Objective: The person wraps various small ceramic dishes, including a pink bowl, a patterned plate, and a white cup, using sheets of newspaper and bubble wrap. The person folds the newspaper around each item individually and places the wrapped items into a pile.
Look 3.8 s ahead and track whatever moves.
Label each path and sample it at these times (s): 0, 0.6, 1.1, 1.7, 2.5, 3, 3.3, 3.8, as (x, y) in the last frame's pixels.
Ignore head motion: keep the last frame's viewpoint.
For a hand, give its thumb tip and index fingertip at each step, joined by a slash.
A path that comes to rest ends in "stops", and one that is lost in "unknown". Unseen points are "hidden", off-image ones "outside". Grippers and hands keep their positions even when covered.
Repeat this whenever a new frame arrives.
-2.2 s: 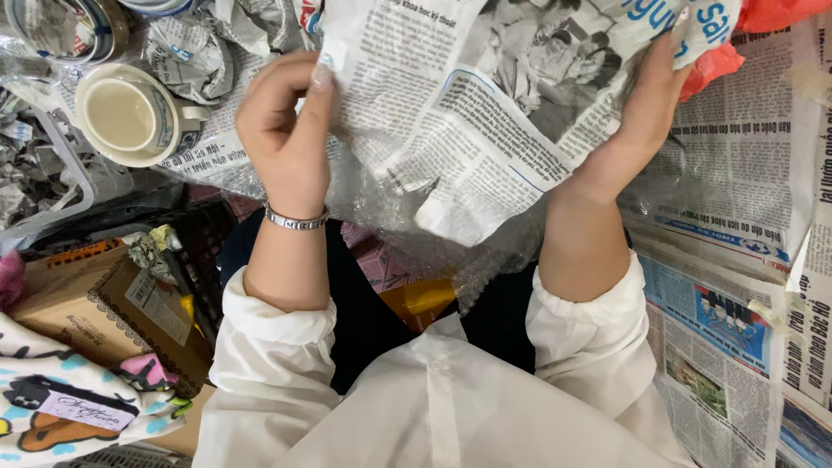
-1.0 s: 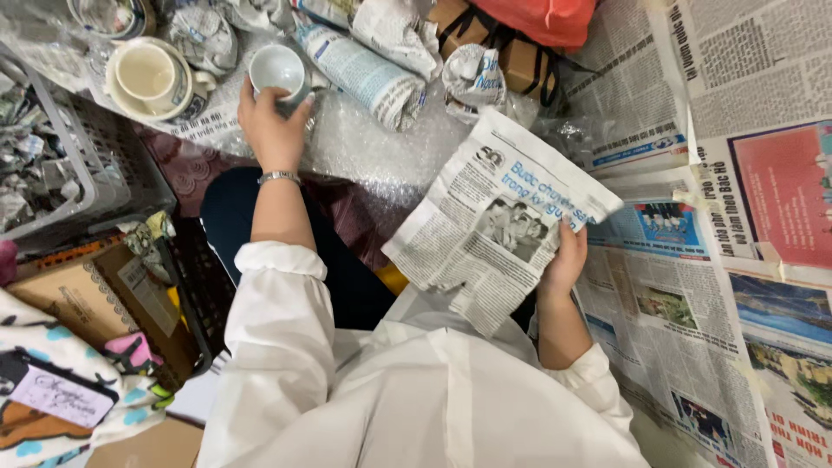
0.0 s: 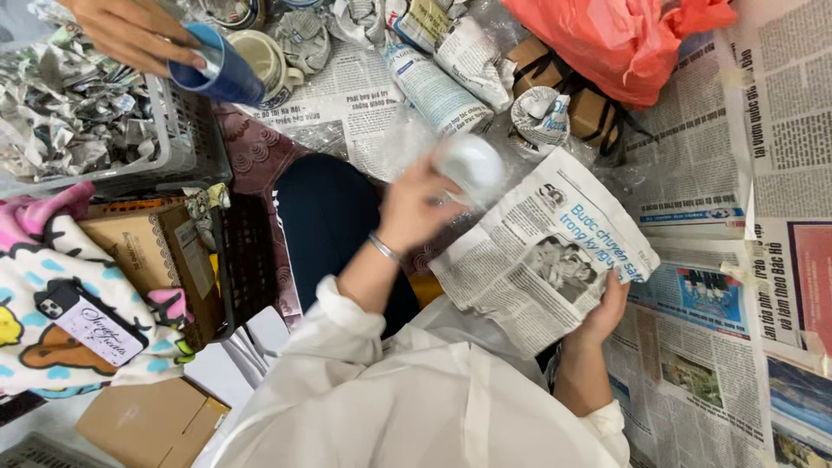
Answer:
newspaper sheet with blue headline: (543, 254) (563, 318) (568, 287) (567, 301) (561, 279) (628, 314) (609, 308) (530, 262)
small white cup with blue pattern: (469, 170) (564, 284) (545, 312) (539, 318) (545, 326) (557, 259) (582, 310) (553, 311)
left hand: (468, 211)/(454, 193) (546, 312)/(537, 289) (525, 314)/(514, 321) (529, 332)/(508, 322) (533, 358)/(516, 330) (538, 285)/(524, 276) (561, 321)/(549, 316) (538, 341)/(528, 317)
right hand: (616, 273)/(617, 254) (627, 292)/(621, 282) (643, 288)/(638, 279) (608, 340)/(633, 326) (646, 276)/(654, 272) (655, 333)/(643, 317) (583, 344)/(565, 324) (536, 381)/(541, 387)

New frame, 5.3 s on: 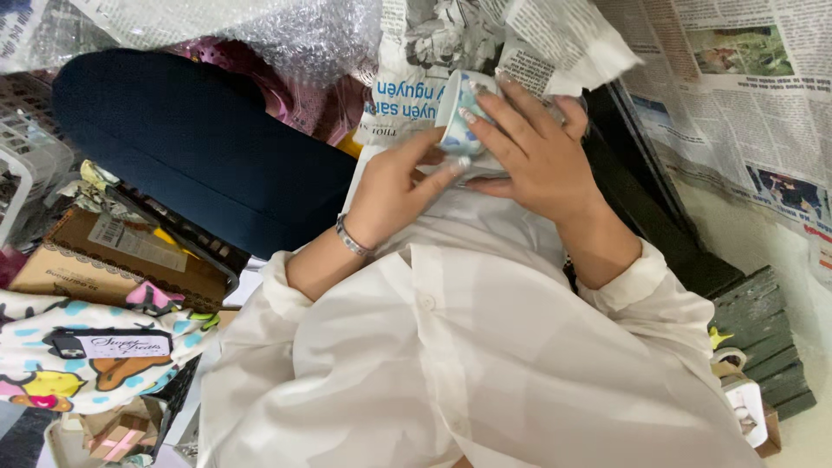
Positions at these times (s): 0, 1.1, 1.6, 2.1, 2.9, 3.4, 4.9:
newspaper sheet with blue headline: (474, 52) (472, 6) (488, 38) (474, 74) (427, 50) (367, 80) (344, 103)
small white cup with blue pattern: (471, 114) (485, 72) hidden hidden hidden hidden hidden
left hand: (456, 171)/(445, 132) (477, 128)/(492, 49) (467, 71)/(476, 45) (465, 149)/(457, 57) (414, 57)/outside (370, 152)/(319, 104) (323, 130)/(316, 103)
right hand: (473, 186)/(474, 123) (507, 105)/(500, 22) (481, 142)/(467, 102) (483, 135)/(469, 38) (449, 99)/(426, 14) (383, 122)/(394, 27) (355, 127)/(349, 65)

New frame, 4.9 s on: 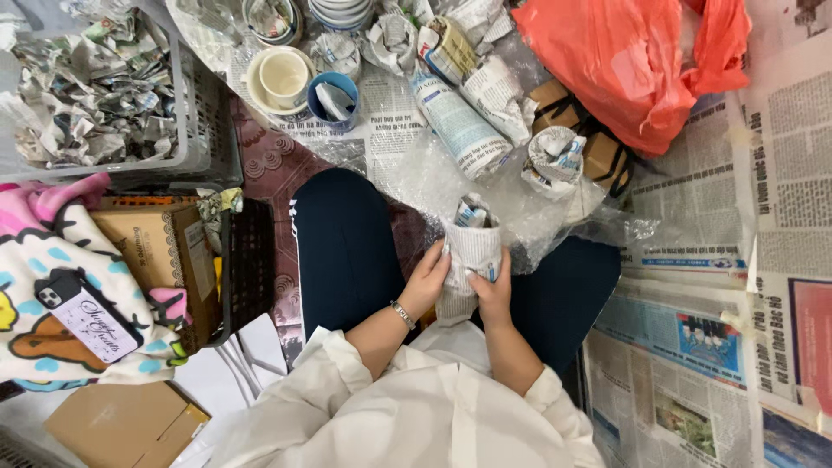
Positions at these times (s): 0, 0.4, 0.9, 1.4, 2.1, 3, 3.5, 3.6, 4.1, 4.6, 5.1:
newspaper sheet with blue headline: (471, 254) (479, 245) (585, 155) (505, 61) (557, 66) (525, 58) (508, 60) (512, 55) (528, 52) (539, 96) (538, 96)
left hand: (448, 256)/(454, 239) (453, 248)/(457, 233) (468, 151)/(488, 125) (486, 75)/(481, 35) (476, 76)/(486, 78) (493, 96)/(492, 76) (486, 111)/(475, 71) (513, 140)/(474, 66) (524, 133)/(500, 60) (522, 152)/(515, 90) (517, 150)/(521, 90)
right hand: (469, 272)/(489, 239) (480, 267)/(501, 234) (553, 189)/(641, 157) (527, 120)/(562, 79) (574, 127)/(578, 102) (524, 107)/(570, 66) (503, 120)/(560, 71) (517, 113)/(559, 71) (520, 114)/(647, 23) (555, 95)/(590, 66) (544, 103)/(564, 70)

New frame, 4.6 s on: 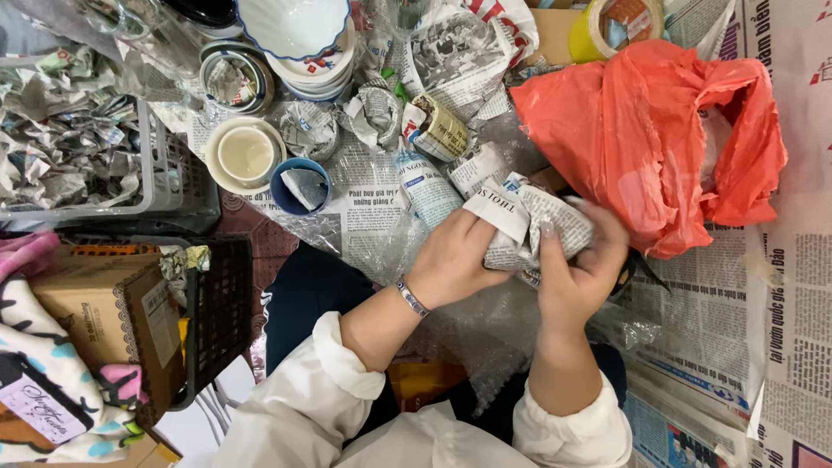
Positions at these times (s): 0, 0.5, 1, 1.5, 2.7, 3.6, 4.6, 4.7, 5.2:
newspaper sheet with blue headline: (530, 224) (530, 230) (527, 228) (515, 217) (516, 225) (535, 240) (518, 237) (514, 237) (527, 233)
left hand: (509, 272)/(507, 215) (504, 273)/(513, 226) (502, 264)/(521, 196) (502, 257)/(514, 186) (513, 266)/(509, 177) (517, 274)/(531, 197) (507, 275)/(523, 217) (508, 275)/(517, 221) (513, 277)/(525, 212)
right hand: (547, 225)/(585, 206) (535, 235)/(559, 214) (533, 236)/(544, 222) (502, 250)/(515, 222) (498, 253)/(515, 237) (510, 244)/(558, 217) (525, 225)/(547, 180) (525, 222)/(548, 178) (547, 225)/(559, 185)

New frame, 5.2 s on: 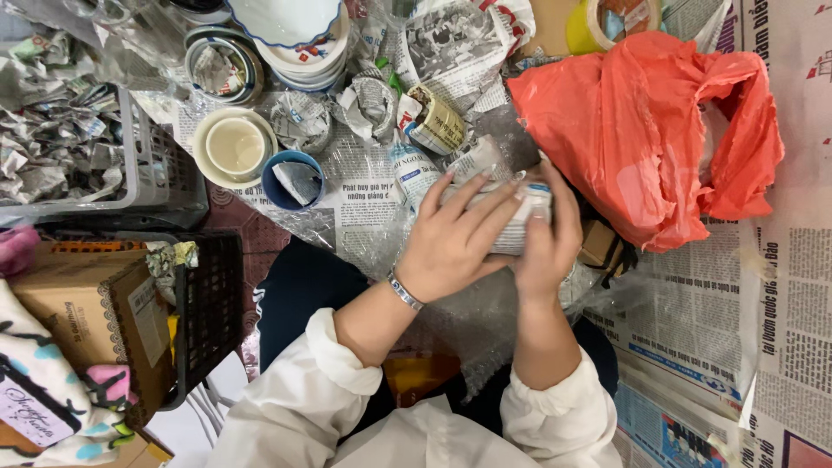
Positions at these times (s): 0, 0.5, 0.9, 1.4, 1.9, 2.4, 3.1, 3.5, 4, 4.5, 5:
newspaper sheet with blue headline: (517, 218) (537, 222) (487, 234) (485, 238) (484, 230) (479, 218) (484, 211) (493, 207) (510, 205) (510, 214) (496, 227)
left hand: (504, 263)/(515, 197) (515, 291)/(497, 164) (499, 268)/(514, 186) (493, 248)/(510, 213) (492, 228)/(498, 205) (486, 196)/(466, 139) (478, 184)/(468, 191) (476, 196)/(469, 185) (502, 227)/(507, 192) (516, 253)/(531, 209) (506, 229)/(521, 190)
right hand: (537, 209)/(548, 168) (600, 192)/(560, 168) (528, 200)/(502, 184) (527, 202)/(500, 193) (516, 203)/(492, 196) (511, 200)/(489, 186) (519, 201)/(496, 187) (536, 200)/(508, 181) (540, 200)/(516, 183) (537, 211)/(519, 183) (528, 213)/(514, 190)

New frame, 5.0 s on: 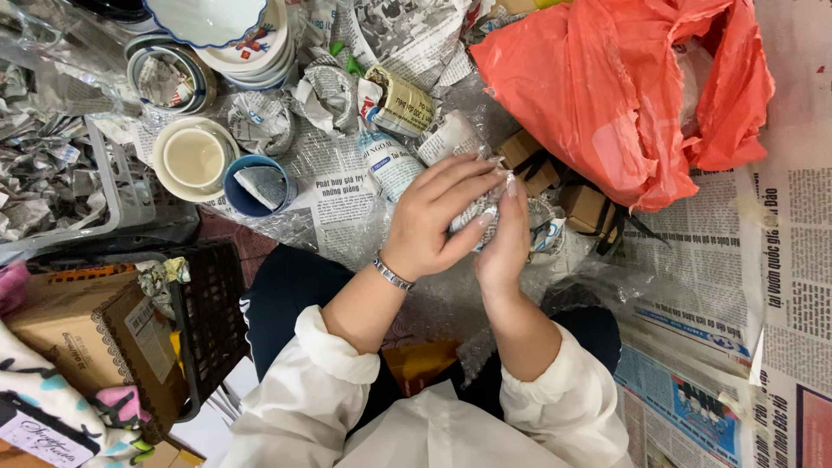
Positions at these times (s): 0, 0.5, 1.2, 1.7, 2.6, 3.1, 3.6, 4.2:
newspaper sheet with blue headline: (478, 214) (467, 204) (460, 216) (445, 238) (430, 209) (427, 216) (432, 214) (416, 199)
left hand: (485, 217)/(495, 174) (464, 187)/(472, 142) (454, 184)/(479, 155) (446, 179)/(492, 180) (406, 173)/(437, 167) (416, 171)/(454, 141) (414, 169)/(450, 138) (390, 148)/(420, 132)
right hand: (511, 194)/(496, 172) (484, 206)/(496, 172) (440, 226)/(479, 192) (427, 253)/(442, 217) (417, 226)/(428, 174) (413, 231)/(418, 206) (423, 223)/(432, 198) (386, 237)/(433, 172)

